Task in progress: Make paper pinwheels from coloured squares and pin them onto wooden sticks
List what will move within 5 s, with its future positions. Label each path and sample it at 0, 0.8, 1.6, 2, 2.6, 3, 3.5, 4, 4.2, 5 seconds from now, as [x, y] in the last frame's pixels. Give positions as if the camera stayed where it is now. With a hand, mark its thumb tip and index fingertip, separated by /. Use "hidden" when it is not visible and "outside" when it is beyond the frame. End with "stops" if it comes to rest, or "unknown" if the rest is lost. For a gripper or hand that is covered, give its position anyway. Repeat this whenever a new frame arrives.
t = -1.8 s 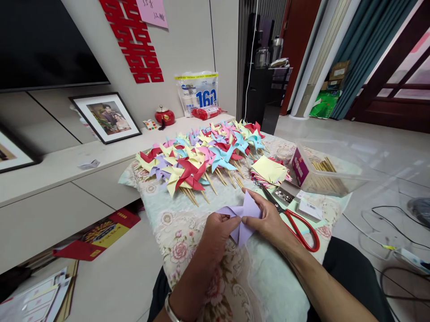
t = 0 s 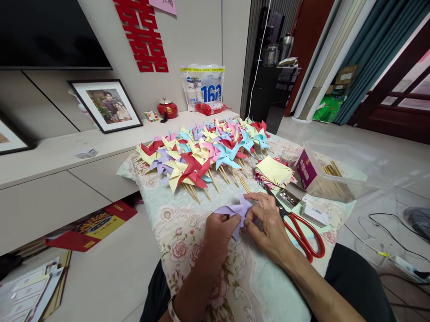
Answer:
purple paper pinwheel: [239, 213] [237, 215] [236, 216] [239, 217] [239, 230] [245, 230] [246, 228] [248, 229] [248, 222] [247, 216]
left hand: [244, 215]/[245, 216] [245, 217]/[243, 218] [244, 218]/[243, 218] [242, 219]/[242, 220] [233, 231]/[229, 231] [236, 230]/[231, 227] [243, 232]/[238, 231] [243, 230]/[241, 229] [247, 222]/[244, 219] [253, 216]/[254, 216]
right hand: [250, 220]/[249, 226] [248, 220]/[249, 226] [249, 222]/[249, 227] [248, 217]/[248, 216] [246, 225]/[245, 188] [248, 238]/[241, 195] [249, 233]/[240, 196] [250, 231]/[241, 193] [250, 225]/[246, 188] [249, 217]/[249, 186]

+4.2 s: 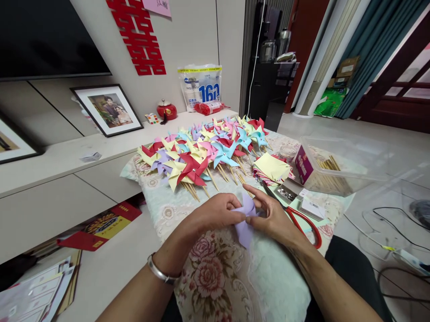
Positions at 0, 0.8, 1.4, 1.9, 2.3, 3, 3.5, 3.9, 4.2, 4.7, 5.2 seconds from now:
purple paper pinwheel: [245, 217] [243, 212] [224, 203] [228, 205] [232, 205] stops
left hand: [243, 217]/[240, 214] [248, 212]/[250, 212] [224, 202]/[222, 208] unknown
right hand: [247, 220]/[242, 185] [245, 213]/[245, 183] [246, 219]/[234, 216] [244, 218]/[240, 221] [245, 214]/[244, 221] [244, 214]/[245, 222] [244, 215]/[245, 222] [242, 214]/[244, 222] [243, 214]/[245, 222] [241, 212]/[242, 217] unknown

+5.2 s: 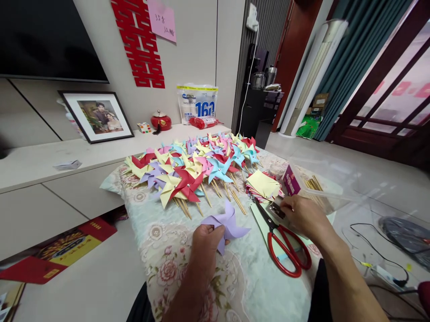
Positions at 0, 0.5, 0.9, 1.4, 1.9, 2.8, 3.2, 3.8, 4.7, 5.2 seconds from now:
purple paper pinwheel: [226, 226] [221, 223] [224, 219] [239, 211] [233, 206] [231, 201] [231, 203] stops
small metal pin: hidden hidden hidden hidden [261, 205] [234, 213] [236, 206] [238, 205] hidden hidden
left hand: [227, 226]/[227, 224] [222, 222]/[221, 222] [225, 217]/[223, 219] [241, 210]/[244, 208] [235, 205]/[236, 203] [234, 205]/[229, 214] [236, 205]/[236, 207] [238, 205]/[238, 201] [239, 208]/[239, 206] [239, 208]/[239, 205]

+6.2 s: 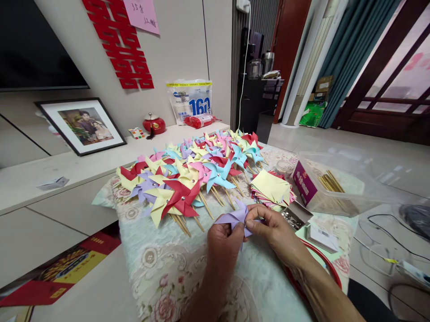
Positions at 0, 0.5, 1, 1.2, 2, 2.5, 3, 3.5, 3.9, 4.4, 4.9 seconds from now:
right hand: [245, 221]/[248, 230] [245, 223]/[250, 231] [245, 222]/[249, 230] [244, 221]/[247, 230] [241, 219]/[248, 191] [242, 219]/[247, 195] [243, 219]/[245, 199] stops

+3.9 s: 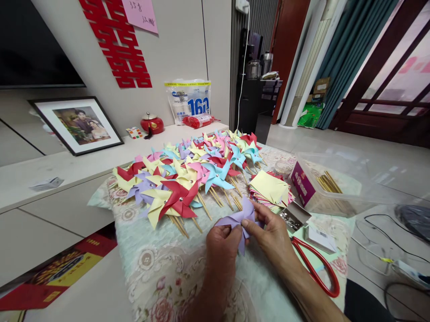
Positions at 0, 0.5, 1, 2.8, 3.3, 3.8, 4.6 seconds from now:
left hand: [246, 225]/[247, 225] [246, 220]/[243, 218] [247, 223]/[244, 218] [241, 220]/[237, 217] [239, 221]/[238, 219] [240, 220]/[238, 217] [238, 219]/[232, 211]

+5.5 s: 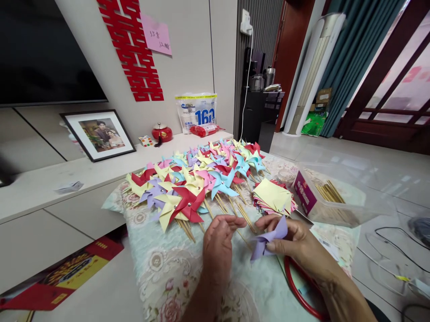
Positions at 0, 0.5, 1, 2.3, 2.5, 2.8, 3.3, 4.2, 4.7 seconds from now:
purple paper pinwheel: [269, 240] [251, 255] [260, 261] [255, 243] stops
wooden stick: [243, 240] [236, 238] [231, 237] [250, 233] stops
left hand: [228, 220]/[238, 222] [222, 219]/[230, 223] [231, 219]/[233, 213] [252, 239]/[254, 233] stops
right hand: [262, 243]/[258, 231] [250, 267]/[253, 265] [255, 267]/[261, 263] [258, 236]/[255, 236] [257, 235]/[255, 235] [257, 236]/[256, 236] [257, 235]/[256, 236] [257, 238]/[255, 238] [255, 235]/[255, 237]

